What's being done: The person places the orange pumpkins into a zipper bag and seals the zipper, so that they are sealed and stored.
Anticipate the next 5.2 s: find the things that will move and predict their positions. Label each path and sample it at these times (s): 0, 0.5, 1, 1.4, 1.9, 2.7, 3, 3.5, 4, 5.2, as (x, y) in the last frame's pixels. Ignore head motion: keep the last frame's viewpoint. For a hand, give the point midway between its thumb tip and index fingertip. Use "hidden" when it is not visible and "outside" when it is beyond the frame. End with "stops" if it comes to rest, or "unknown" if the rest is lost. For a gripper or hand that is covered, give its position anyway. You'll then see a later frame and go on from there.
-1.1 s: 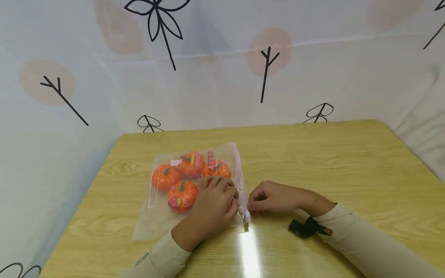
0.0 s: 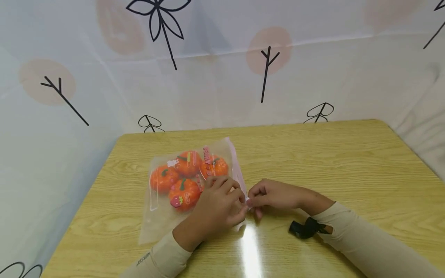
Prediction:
right hand: (257, 209) (258, 203) (259, 202) (257, 202) (256, 198) (254, 199) (254, 199) (254, 199) (253, 198) (253, 193)

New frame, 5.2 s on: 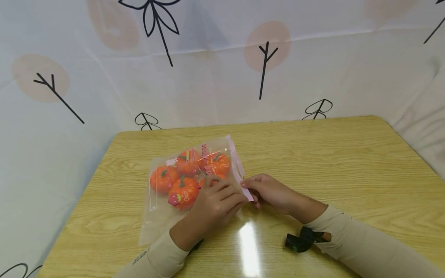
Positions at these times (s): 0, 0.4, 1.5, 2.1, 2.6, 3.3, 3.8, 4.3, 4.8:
clear zipper bag of orange pumpkins: (194, 185) (196, 186) (197, 187) (196, 186) (198, 185) (206, 171) (214, 165) (220, 164) (222, 165)
right hand: (250, 190) (253, 188) (249, 196) (251, 192) (252, 188) (258, 177) (263, 169) (268, 162) (272, 159)

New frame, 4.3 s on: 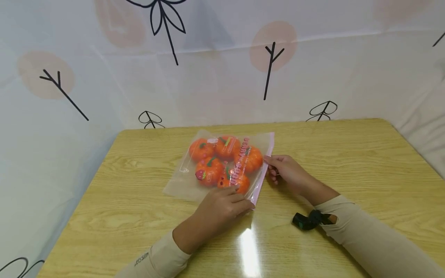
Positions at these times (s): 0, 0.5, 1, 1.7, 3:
right hand: (273, 164) (276, 160) (279, 158) (283, 156) unknown

